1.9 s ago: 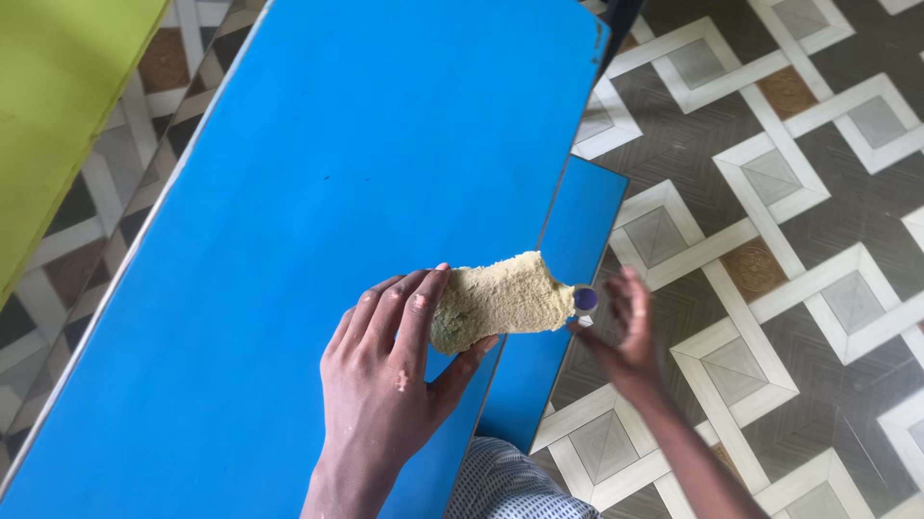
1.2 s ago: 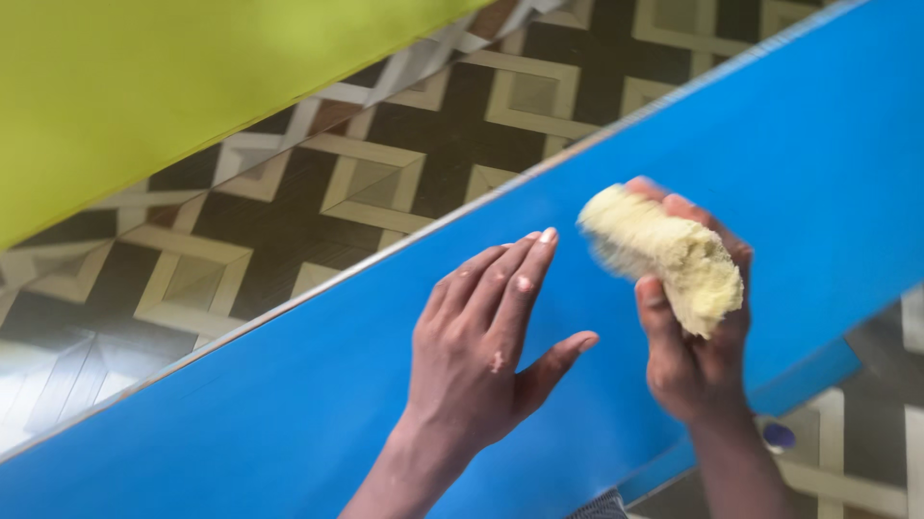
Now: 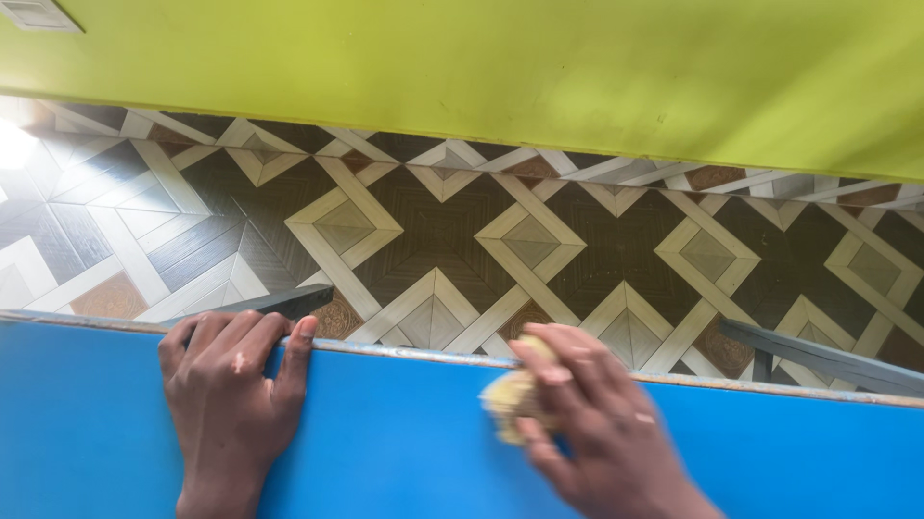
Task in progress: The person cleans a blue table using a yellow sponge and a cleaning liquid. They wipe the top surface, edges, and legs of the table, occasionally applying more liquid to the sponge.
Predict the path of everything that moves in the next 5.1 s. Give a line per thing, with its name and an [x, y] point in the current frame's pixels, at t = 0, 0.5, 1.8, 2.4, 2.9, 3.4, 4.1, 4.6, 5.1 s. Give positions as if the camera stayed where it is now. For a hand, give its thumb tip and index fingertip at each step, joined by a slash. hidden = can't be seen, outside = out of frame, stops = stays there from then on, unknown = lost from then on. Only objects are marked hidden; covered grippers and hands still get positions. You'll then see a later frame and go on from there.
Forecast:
yellow sponge: [523, 392] [848, 403] [502, 365] [14, 337] [295, 372] [484, 360] [97, 361] [496, 412] [684, 452]
left hand: [308, 321]/[288, 334] [261, 315]/[249, 315] [62, 355]/outside outside outside outside outside outside outside/[30, 412]
right hand: [527, 419]/[523, 343] [847, 399]/[862, 350] [495, 377]/[488, 314] outside [282, 394]/[265, 320] [476, 379]/[453, 307] [59, 398]/[79, 322] [486, 451]/[464, 365] [677, 483]/[640, 400]

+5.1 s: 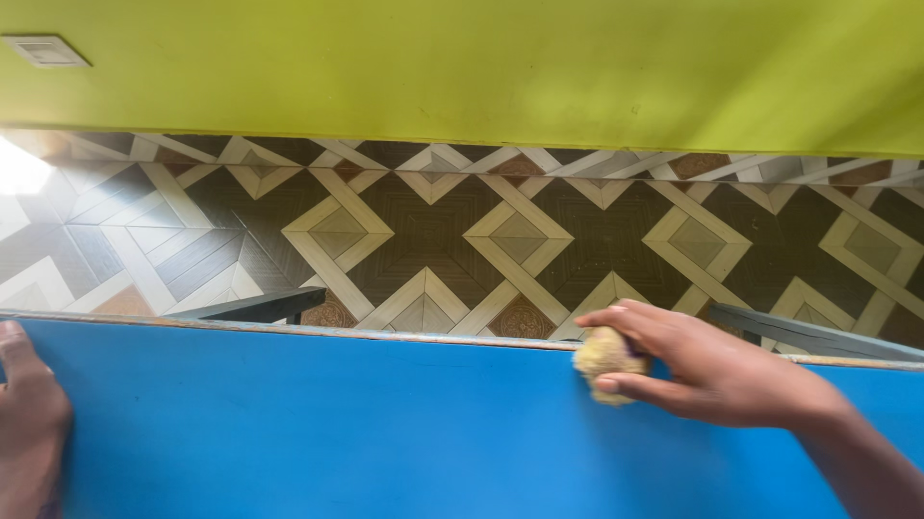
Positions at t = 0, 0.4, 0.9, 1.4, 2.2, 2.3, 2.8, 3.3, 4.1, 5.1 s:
yellow sponge: [611, 363] [462, 357] [605, 349] [838, 346] [835, 361] [898, 370] outside [911, 422] outside [745, 353]
left hand: [25, 338]/[56, 358] [174, 307]/[146, 291] [540, 337]/[527, 328] [659, 333]/[626, 322] [702, 350]/[681, 333] [696, 350]/[679, 327] [651, 344]/[643, 322] [655, 341]/[649, 318] [586, 322]/[581, 307] [713, 378]/[700, 363]
right hand: [599, 385]/[577, 326] [455, 386]/[441, 313] [602, 378]/[574, 307] [818, 365]/[812, 292] [810, 374]/[819, 320] [875, 378]/[889, 325] outside [847, 461]/[874, 407] outside [726, 352]/[732, 329]

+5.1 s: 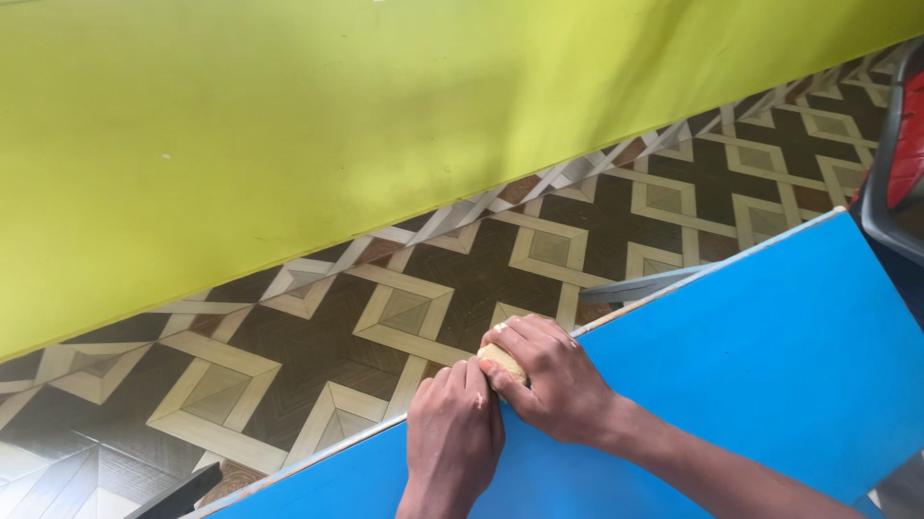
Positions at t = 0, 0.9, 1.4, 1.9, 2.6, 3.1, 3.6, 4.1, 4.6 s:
yellow sponge: [502, 359] [849, 192] [679, 404] [654, 360] [909, 284] [675, 330] [780, 199] [794, 357] [586, 365]
left hand: [494, 390]/[484, 381] [459, 381]/[456, 369] [467, 371]/[461, 360] [458, 371]/[454, 363] [453, 361]/[450, 358] [472, 368]/[465, 359] [460, 370]/[455, 360] stops
right hand: [486, 367]/[490, 343] [841, 191]/[861, 178] [657, 439]/[668, 384] [638, 390]/[629, 337] [900, 277]/outside [646, 359]/[650, 309] [784, 213]/[788, 179] [803, 399]/[822, 355] [578, 393]/[564, 361]

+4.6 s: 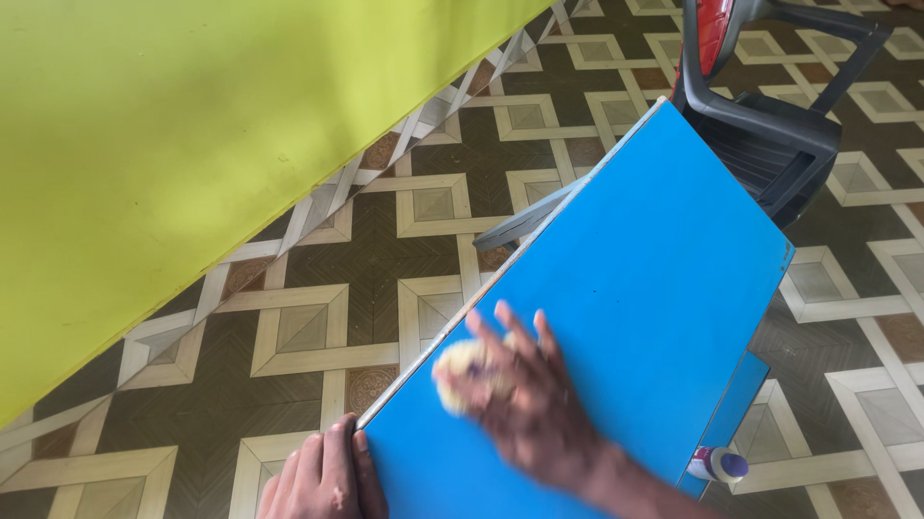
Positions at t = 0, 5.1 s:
yellow sponge: [474, 375] [610, 454]
right hand: [476, 406]/[449, 382] [576, 445]/[591, 419]

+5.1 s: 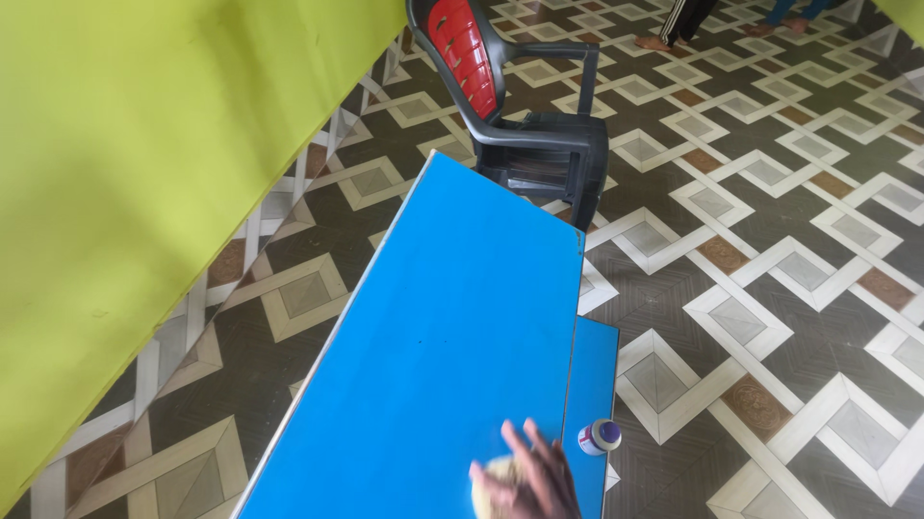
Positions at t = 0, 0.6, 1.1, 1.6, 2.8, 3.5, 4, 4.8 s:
yellow sponge: [504, 487] [541, 298] [543, 227] [465, 395] [442, 270] [444, 320] [470, 188] [466, 488]
right hand: [475, 494]/[475, 463] [532, 309]/[535, 271] [524, 226]/[533, 200] [455, 420]/[439, 369] [435, 285]/[426, 248] [435, 340]/[430, 289] [459, 201]/[462, 168] [458, 513]/[436, 458]

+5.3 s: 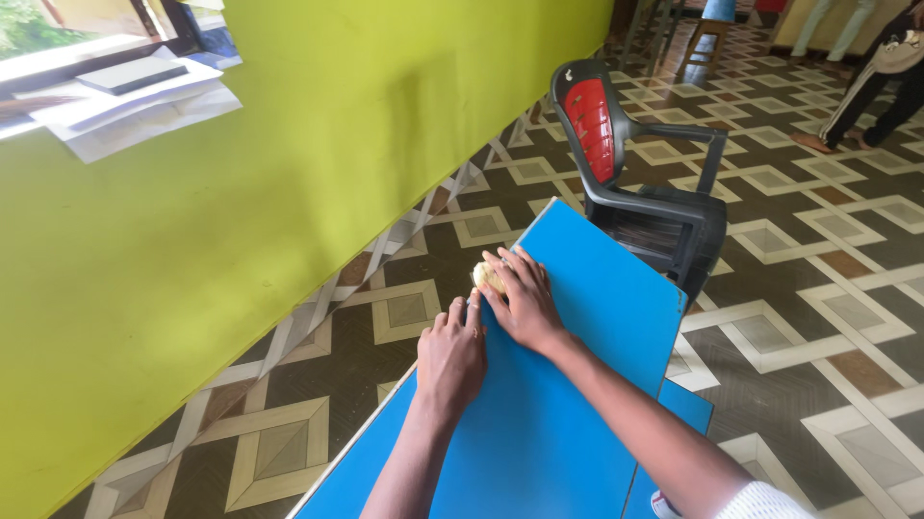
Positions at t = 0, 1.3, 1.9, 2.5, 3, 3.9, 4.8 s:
yellow sponge: [492, 277] [521, 334] [577, 426] [499, 270] [553, 404] [644, 257] [591, 420]
right hand: [486, 289]/[488, 255] [516, 351]/[514, 313] [568, 440]/[567, 396] [490, 282]/[495, 250] [537, 425]/[549, 378] [641, 268]/[652, 248] [581, 455]/[581, 417]

